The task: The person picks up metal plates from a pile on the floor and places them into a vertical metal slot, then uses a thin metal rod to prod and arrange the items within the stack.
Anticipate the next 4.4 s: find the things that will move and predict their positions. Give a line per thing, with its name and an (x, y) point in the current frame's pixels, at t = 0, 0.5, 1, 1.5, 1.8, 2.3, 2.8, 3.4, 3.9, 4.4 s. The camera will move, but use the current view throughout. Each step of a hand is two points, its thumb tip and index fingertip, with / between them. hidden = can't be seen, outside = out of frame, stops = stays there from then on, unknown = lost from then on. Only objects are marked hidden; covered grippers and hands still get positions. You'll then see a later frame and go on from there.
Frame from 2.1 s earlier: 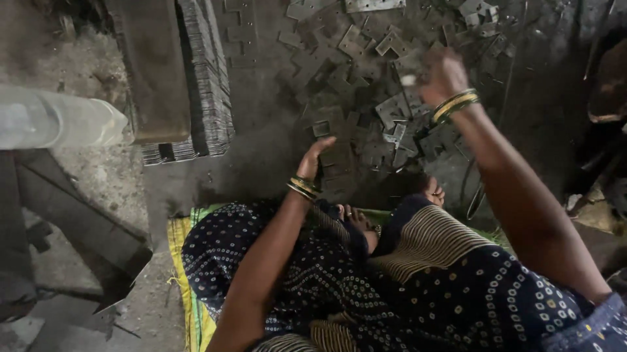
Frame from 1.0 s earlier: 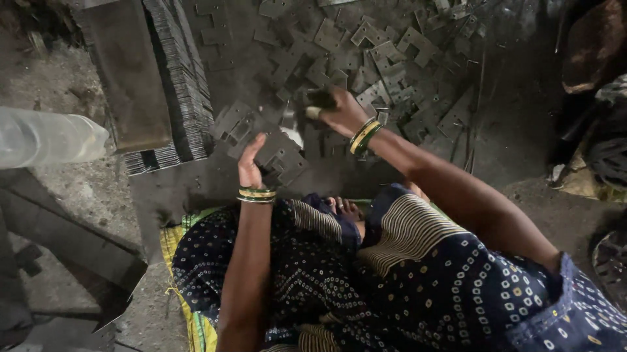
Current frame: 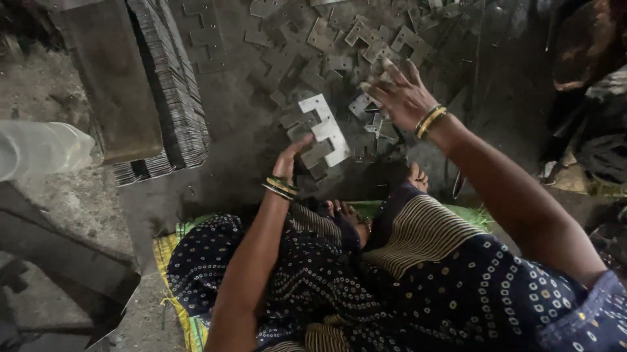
bunch of notched metal hinge plates: (315, 140) (314, 142) (307, 147) (285, 145) (302, 135) (299, 135) (255, 127) (183, 102) (150, 113) (142, 99)
left hand: (303, 139)/(312, 137) (304, 135)/(316, 138) (294, 134)/(299, 132) (268, 136)/(272, 127) (289, 127)/(292, 123) (292, 137)/(302, 133) (258, 119)/(260, 105) (185, 128)/(172, 98) (70, 68)/(116, 72) (168, 121)/(111, 58)
right hand: (386, 105)/(364, 82) (395, 97)/(385, 91) (391, 89)/(386, 58) (369, 99)/(357, 69) (396, 94)/(389, 68) (390, 72)/(393, 57) (338, 94)/(334, 69) (235, 128)/(239, 47) (197, 115)/(175, 52) (198, 105)/(170, 33)

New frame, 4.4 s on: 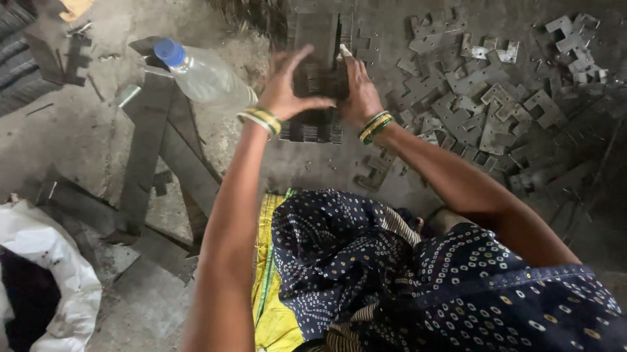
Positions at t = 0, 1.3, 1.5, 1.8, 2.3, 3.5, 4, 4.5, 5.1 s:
bunch of notched metal hinge plates: (315, 78) outside stops
bunch of notched metal hinge plates: hidden hidden hidden hidden (426, 113) (406, 120) (405, 119) (410, 125) (400, 122)
left hand: (319, 100)/(306, 50) (421, 129)/(419, 115) (435, 128)/(447, 119) (430, 125)/(436, 121) (424, 127)/(438, 125) (420, 127)/(403, 118) (412, 136)/(394, 114) (407, 124)/(404, 116) (391, 113)/(398, 122)
right hand: (335, 101)/(346, 46) (506, 137)/(511, 129) (520, 136)/(531, 118) (515, 136)/(529, 114) (493, 110)/(492, 102) (463, 124)/(502, 108) (489, 118)/(496, 114) (491, 111)/(466, 98) (458, 137)/(469, 119)

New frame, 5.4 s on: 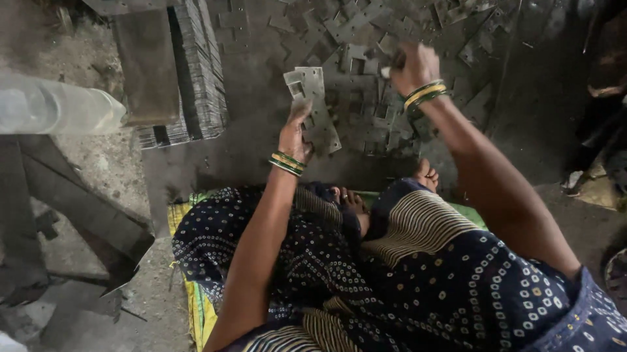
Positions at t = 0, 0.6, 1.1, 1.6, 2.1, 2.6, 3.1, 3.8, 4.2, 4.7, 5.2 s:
bunch of notched metal hinge plates: (313, 110) (313, 122) (315, 119) (317, 121) (311, 122) (308, 121) (310, 126) (311, 126) (309, 137) (305, 121) (306, 120)
left hand: (305, 105)/(311, 96) (302, 114)/(304, 103) (305, 112)/(302, 113) (295, 106)/(313, 106) (284, 109)/(308, 103) (282, 114)/(290, 109) (278, 113)/(299, 110) (275, 117)/(302, 107) (281, 121)/(290, 115) (278, 135)/(280, 110) (284, 116)/(304, 111)
right hand: (387, 72)/(396, 51) (381, 97)/(379, 82) (367, 133)/(360, 115) (369, 125)/(359, 103) (380, 96)/(373, 80) (361, 104)/(358, 75) (383, 73)/(372, 41) (389, 64)/(384, 45) (368, 44)/(354, 16) (385, 40)/(365, 10) (357, 66)/(349, 44)

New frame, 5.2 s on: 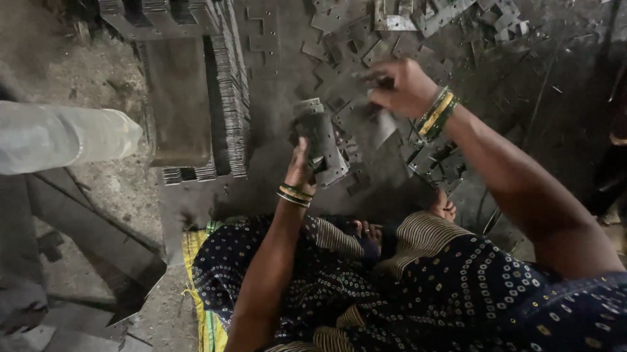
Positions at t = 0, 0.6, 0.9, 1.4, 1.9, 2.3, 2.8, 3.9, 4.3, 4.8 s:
bunch of notched metal hinge plates: (321, 143) (327, 145) (325, 145) (328, 142) (323, 144) (317, 136) (307, 138) (312, 141) (314, 135) (325, 138)
shiny notched hinge plate: (397, 17) (397, 17) (397, 17) (385, 52) (329, 148) hidden hidden hidden hidden hidden
left hand: (301, 139)/(319, 133) (320, 141)/(316, 132) (305, 138)/(318, 136) (312, 142)/(317, 132) (304, 139)/(315, 136) (275, 143)/(305, 127) (282, 142)/(295, 134) (288, 138)/(305, 130) (297, 137)/(311, 127) (317, 144)/(326, 141)
right hand: (376, 95)/(370, 73) (432, 35)/(435, 17) (379, 62)/(377, 43) (392, 54)/(393, 34) (386, 39)/(365, 10) (372, 45)/(365, 23) (344, 91)/(319, 70) (393, 78)/(403, 52) (401, 73)/(403, 70) (360, 2)/outside

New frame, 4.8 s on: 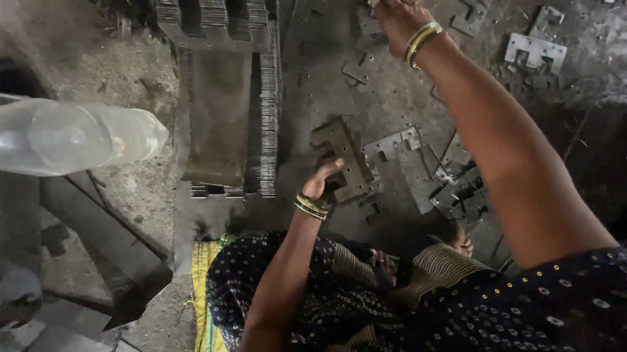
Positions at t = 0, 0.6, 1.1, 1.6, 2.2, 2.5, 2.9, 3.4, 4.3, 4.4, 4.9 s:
bunch of notched metal hinge plates: (340, 159) (344, 158) (339, 156) (332, 156) (332, 154) (331, 155) (331, 155) (338, 158) (330, 156) (329, 153) (268, 93)
dark notched hinge plate: (299, 40) (299, 40) (299, 40) (299, 40) (299, 40) (299, 40) (297, 32) (340, 80) (328, 159) hidden hidden
grey notched hinge plate: (364, 57) (367, 90) (338, 154) hidden hidden hidden hidden hidden hidden hidden hidden
left hand: (332, 164)/(340, 162) (325, 158)/(340, 149) (324, 155)/(336, 150) (315, 154)/(333, 148) (317, 149)/(329, 143) (312, 150)/(328, 140) (309, 160)/(326, 150) (319, 158)/(332, 147) (311, 151)/(328, 143) (308, 150)/(325, 141) (284, 124)/(254, 53)
right hand: (393, 38)/(377, 13) (398, 99)/(381, 75) (392, 98)/(371, 89) (376, 122)/(377, 93) (365, 128)/(372, 114) (367, 133)/(373, 121) (313, 49)/(286, 30) (399, 78)/(397, 61) (391, 130)/(380, 110) (381, 142)/(362, 125) (326, 115)/(361, 36)

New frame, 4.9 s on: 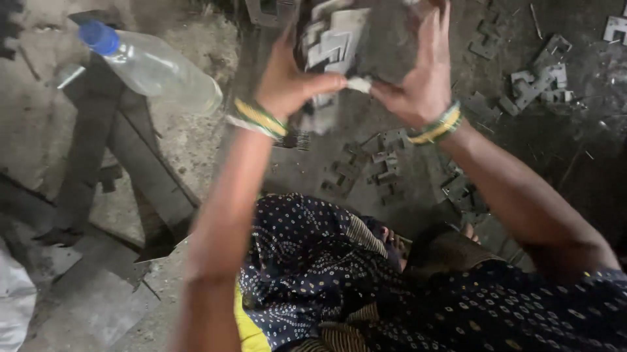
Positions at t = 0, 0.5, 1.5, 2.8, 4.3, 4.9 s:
bunch of notched metal hinge plates: (328, 61) (309, 43) hidden (287, 35) stops
small bunch of metal hinge plates: hidden hidden hidden (385, 163) (394, 151) (406, 149)
left hand: (337, 87)/(323, 27) (290, 68)/(293, 12) unknown
right hand: (373, 86)/(416, 12) (311, 73)/(336, 27) (368, 96)/(379, 77) (473, 177)/(476, 175) (460, 180)/(460, 161) (495, 137)/(488, 120)

